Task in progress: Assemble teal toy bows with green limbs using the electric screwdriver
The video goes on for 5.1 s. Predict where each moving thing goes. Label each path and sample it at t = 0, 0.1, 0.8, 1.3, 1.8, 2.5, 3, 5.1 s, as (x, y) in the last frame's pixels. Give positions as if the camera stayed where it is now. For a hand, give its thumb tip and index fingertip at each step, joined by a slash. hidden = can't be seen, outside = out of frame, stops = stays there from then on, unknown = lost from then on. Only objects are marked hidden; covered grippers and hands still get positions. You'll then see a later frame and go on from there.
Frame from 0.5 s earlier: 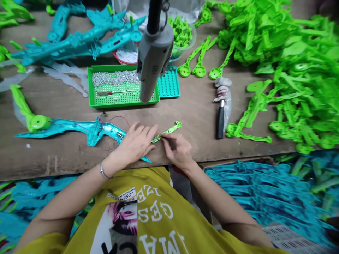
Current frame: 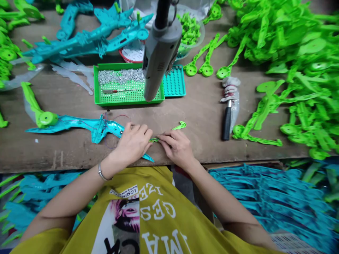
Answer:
green limb half with wire channel: (162, 137) (161, 137) (154, 139) (153, 140) (153, 139) (164, 133) (163, 132) (158, 134)
left hand: (150, 141)/(148, 136) (150, 140)/(147, 138) (146, 145)/(145, 146) (145, 139)/(143, 140) (145, 140)/(143, 145) (138, 145)/(139, 145) (139, 143)/(142, 142) (131, 131)/(131, 128)
right hand: (161, 140)/(157, 138) (161, 140)/(157, 139) (157, 138)/(158, 139) (157, 138)/(157, 139) (157, 140)/(154, 140) (149, 143)/(145, 141) (152, 141)/(146, 142) (139, 145)/(131, 139)

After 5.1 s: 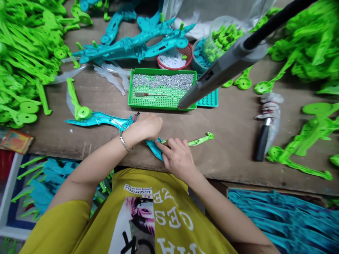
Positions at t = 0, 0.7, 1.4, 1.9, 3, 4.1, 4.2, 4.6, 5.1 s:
green limb cover with round hub: (245, 76) (245, 76) (248, 75) (246, 94) (247, 103) stops
translucent plastic limb insert: (110, 78) (110, 78) (110, 78) (110, 78) (182, 156) (192, 152) (194, 151) stops
left hand: (156, 134)/(157, 131) (152, 133)/(151, 135) (153, 123)/(154, 119) (156, 131)/(160, 130) (186, 158)/(194, 154) (181, 160)/(188, 141) (180, 158)/(187, 143) (179, 156)/(185, 142) (177, 157)/(189, 149)
right hand: (163, 150)/(156, 143) (168, 146)/(159, 140) (244, 93)/(252, 83) (242, 98)/(242, 90) (199, 171)/(200, 155) (191, 151)/(195, 151) (191, 152)/(195, 151) (204, 139)/(208, 142) (204, 137)/(207, 143)

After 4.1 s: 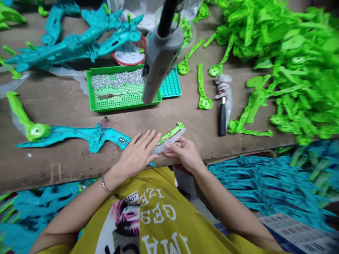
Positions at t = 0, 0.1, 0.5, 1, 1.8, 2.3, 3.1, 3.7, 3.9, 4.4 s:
green limb cover with round hub: (202, 89) (202, 89) (202, 89) (202, 89) (202, 89) (214, 85) (180, 156) (173, 157) (183, 160) (180, 154)
left hand: (158, 154)/(160, 135) (157, 153)/(161, 136) (156, 151)/(159, 136) (155, 153)/(164, 142) (156, 151)/(163, 141) (153, 151)/(157, 132) (155, 171)/(166, 161) (162, 168)/(159, 155) (156, 143)/(156, 143) (158, 139)/(160, 138)
right hand: (164, 144)/(170, 142) (164, 145)/(170, 142) (175, 129)/(180, 131) (175, 127)/(179, 132) (177, 125)/(186, 127) (208, 94)/(212, 82) (189, 146)/(182, 144) (182, 135)/(186, 127) (184, 130)/(184, 124) (177, 129)/(175, 121)

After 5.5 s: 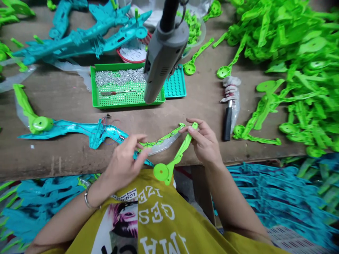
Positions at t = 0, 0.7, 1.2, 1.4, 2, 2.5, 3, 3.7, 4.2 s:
green limb cover with round hub: (176, 157) (164, 143) (160, 149) (160, 150) (159, 149) (165, 146) (166, 138) (167, 136) (165, 140)
translucent plastic limb insert: (163, 146) (163, 146) (158, 144) (157, 144) (157, 145) (167, 139) (167, 144) (168, 141) (167, 145)
left hand: (148, 149)/(146, 138) (154, 154)/(157, 148) (154, 154)/(158, 148) (154, 154)/(157, 148) (155, 154)/(158, 148) (156, 154)/(158, 147) (157, 150)/(158, 142) (159, 149)/(158, 140) (157, 150)/(155, 137)
right hand: (188, 127)/(188, 121) (183, 127)/(182, 125) (162, 145)/(160, 143) (163, 144)/(159, 144) (161, 144)/(159, 145) (185, 131)/(182, 128) (182, 123)/(180, 121) (179, 123)/(180, 123) (184, 124)/(185, 124)

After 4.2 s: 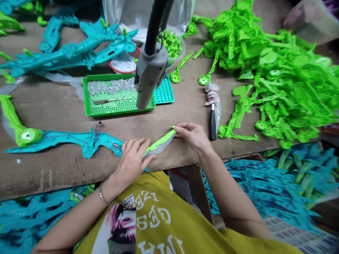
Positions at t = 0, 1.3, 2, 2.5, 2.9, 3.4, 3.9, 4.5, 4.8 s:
green limb cover with round hub: (158, 143) (149, 155) (156, 155) (156, 156) (157, 156) (151, 157) (158, 156) stops
translucent plastic limb insert: (160, 148) (152, 160) (157, 161) stops
left hand: (152, 154)/(149, 141) (137, 164)/(139, 156) (137, 164)/(141, 159) (137, 163)/(141, 158) (138, 163)/(141, 158) (148, 166)/(142, 159) (149, 164)/(142, 159) (151, 164)/(147, 159) (151, 163)/(144, 162)
right hand: (174, 128)/(176, 127) (162, 151)/(157, 146) (152, 153)/(152, 157) (155, 152)/(153, 158) (155, 153)/(154, 157) (155, 160)/(153, 159) (153, 153)/(156, 157) (155, 158)/(156, 154) (154, 154)/(154, 157)

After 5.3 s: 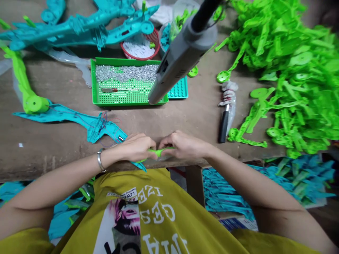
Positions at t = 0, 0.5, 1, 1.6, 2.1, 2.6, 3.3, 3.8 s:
teal toy bow body: (95, 128) (94, 126) (93, 123) (98, 128) (98, 127) (103, 128) (100, 127) (88, 125)
green limb cover with round hub: (158, 152) (168, 137) (166, 136) (171, 129) (169, 130) (168, 131) (167, 131) (160, 129)
translucent plastic limb insert: (162, 158) (169, 143) (168, 142) (176, 134) (174, 133) (173, 134) (171, 134) (165, 132)
left hand: (158, 156)/(151, 155) (163, 146)/(157, 143) (154, 145)/(153, 135) (156, 136)/(151, 135) (141, 135)/(150, 125) (143, 133)/(144, 134) (143, 131)/(149, 121) (140, 135)/(140, 133)
right hand: (162, 155)/(160, 155) (186, 127)/(184, 129) (189, 122)/(187, 121) (154, 139)/(156, 136) (156, 140)/(158, 138) (156, 140)/(159, 138) (153, 139)/(157, 136) (147, 138)/(146, 143)

